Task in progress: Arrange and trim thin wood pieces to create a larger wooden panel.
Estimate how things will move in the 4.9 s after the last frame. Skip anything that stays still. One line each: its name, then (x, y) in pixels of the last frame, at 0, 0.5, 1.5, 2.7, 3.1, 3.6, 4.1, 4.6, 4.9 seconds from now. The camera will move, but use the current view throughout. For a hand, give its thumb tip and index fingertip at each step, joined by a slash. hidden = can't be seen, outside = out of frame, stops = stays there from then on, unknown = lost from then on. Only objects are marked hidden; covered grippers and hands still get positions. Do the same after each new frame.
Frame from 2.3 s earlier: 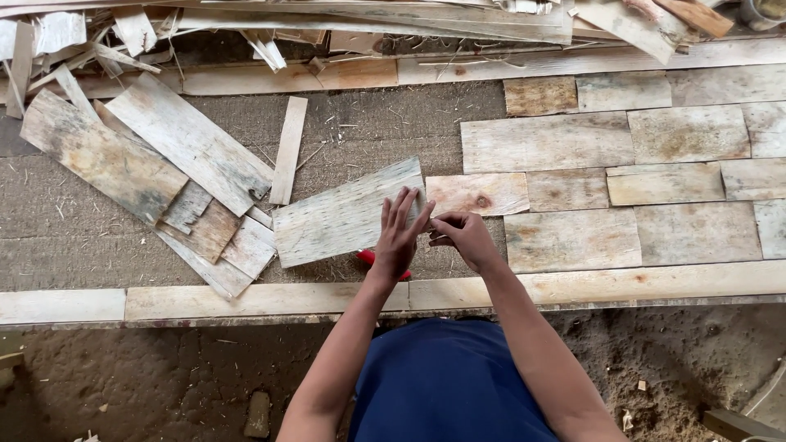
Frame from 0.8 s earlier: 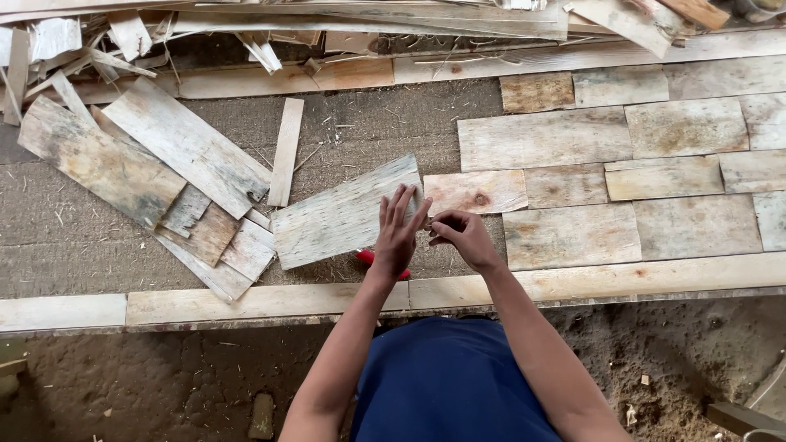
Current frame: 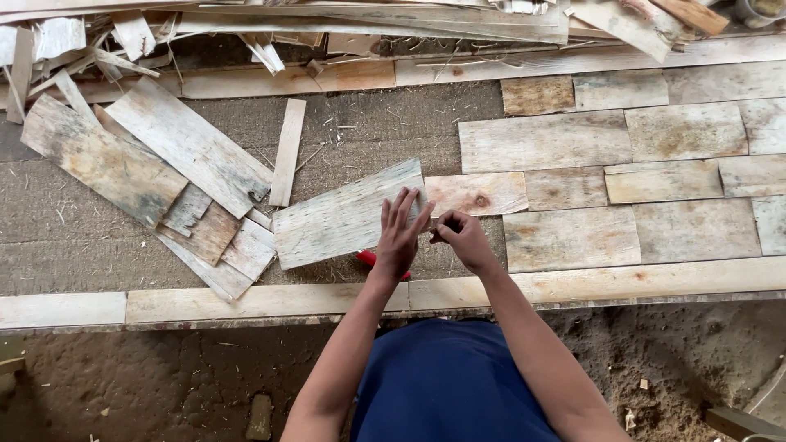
speckled wide wood veneer sheet: (349, 215) (349, 219) (330, 232) (314, 216) (354, 238) (365, 242) (402, 246) (420, 248) (421, 247)
red utility knife: (386, 266) (386, 266) (386, 266) (408, 248) (455, 258) (463, 257) (505, 254) (521, 245) (522, 244)
left hand: (414, 224)/(434, 203) (419, 218)/(421, 215) (360, 275)/(353, 211) (309, 236)/(333, 205) (378, 284)/(383, 242) (301, 253)/(278, 237) (334, 258)/(312, 242) (355, 264)/(333, 247) (355, 265)/(333, 246)
right hand: (435, 224)/(435, 226) (455, 212)/(452, 206) (410, 226)/(415, 219) (395, 246)/(404, 242) (440, 251)/(442, 252) (446, 255)/(451, 249) (487, 254)/(491, 249) (505, 253)/(506, 246) (505, 252)/(506, 247)

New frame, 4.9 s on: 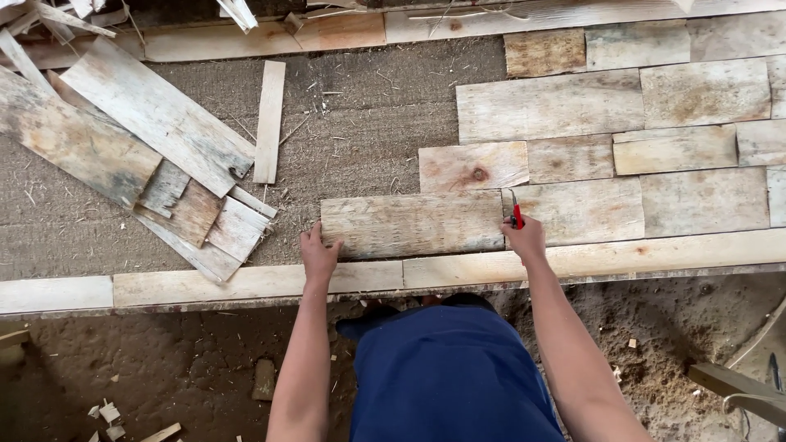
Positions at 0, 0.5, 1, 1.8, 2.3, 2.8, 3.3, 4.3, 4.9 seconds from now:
red utility knife: (518, 221) (519, 223) (514, 224) (489, 237) (494, 237) (493, 239) (495, 239) (545, 173) (537, 171)
left hand: (343, 244)/(320, 224) (346, 249)/(324, 228) (346, 250)/(325, 228) (366, 268)/(330, 233) (366, 268)/(331, 236) (366, 267)/(333, 237) (367, 268)/(335, 237) (437, 219)/(432, 191) (437, 219)/(431, 191)
right hand: (500, 228)/(501, 223) (501, 230)/(502, 225) (498, 230)/(507, 222) (471, 256)/(489, 237) (472, 256)/(504, 224) (472, 257)/(504, 226) (471, 256)/(501, 225) (517, 184)/(536, 172) (516, 181)/(531, 170)

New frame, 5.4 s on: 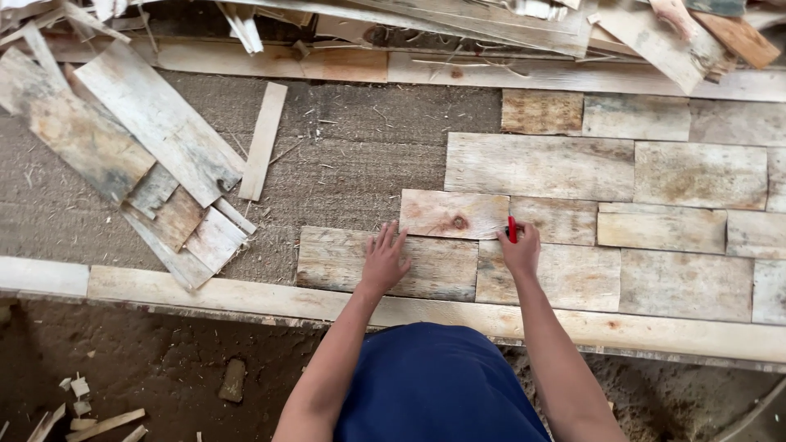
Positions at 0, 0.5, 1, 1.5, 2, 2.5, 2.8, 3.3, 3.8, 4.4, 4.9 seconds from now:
red utility knife: (512, 231) (488, 246) (455, 265) (432, 290) (386, 271) (338, 240) (306, 214) (264, 178) (263, 176) (332, 212) (363, 230)
pale wide veneer sheet with dark ragged end: (161, 123) (161, 123) (161, 123) (161, 123) (161, 123) (161, 123) (161, 123) (162, 118) (158, 116) (170, 119) (220, 172)
narrow pale wood strip: (263, 141) (263, 141) (263, 141) (263, 141) (263, 141) (263, 141) (263, 141) (264, 137) (266, 134) (345, 157) (389, 177)
left hand: (409, 261)/(407, 231) (350, 282)/(346, 265) (325, 293)/(290, 268) (322, 296)/(293, 269) (248, 270)/(242, 254) (211, 196)/(194, 188) (210, 188)/(182, 181) (201, 175)/(191, 176) (198, 166)/(191, 166) (230, 180)/(217, 178) (286, 187)/(278, 192)
right hand: (495, 234)/(513, 225) (472, 248)/(476, 245) (439, 268)/(444, 265) (412, 292)/(419, 287) (368, 277)/(376, 270) (322, 248)/(331, 247) (295, 226)/(304, 230) (242, 196)/(264, 196) (244, 194)/(266, 191) (308, 209)/(324, 213) (343, 221)/(354, 232)

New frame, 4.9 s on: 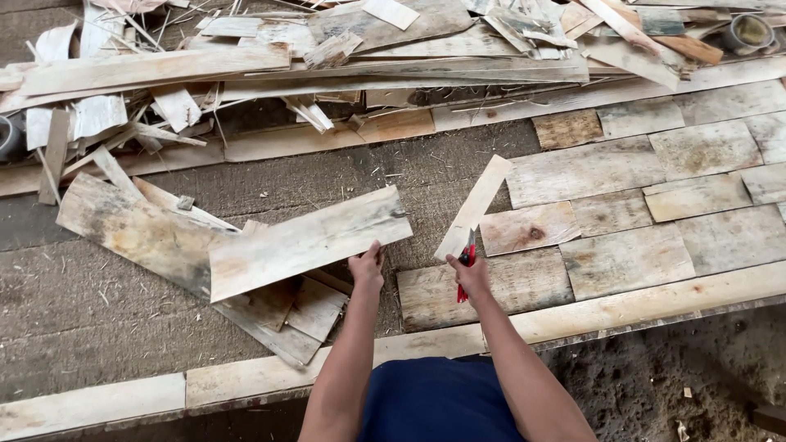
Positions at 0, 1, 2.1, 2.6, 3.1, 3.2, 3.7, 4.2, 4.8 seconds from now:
red utility knife: (468, 260) (423, 252) stops
pale wide veneer sheet with dark ragged end: (311, 243) (331, 224) hidden (330, 225) stops
narrow pale wood strip: (474, 209) (393, 215) stops
left hand: (377, 242)/(364, 251) (394, 239)/(385, 236) unknown
right hand: (446, 257)/(459, 265) (402, 261)/(410, 254) (407, 256)/(408, 256) stops

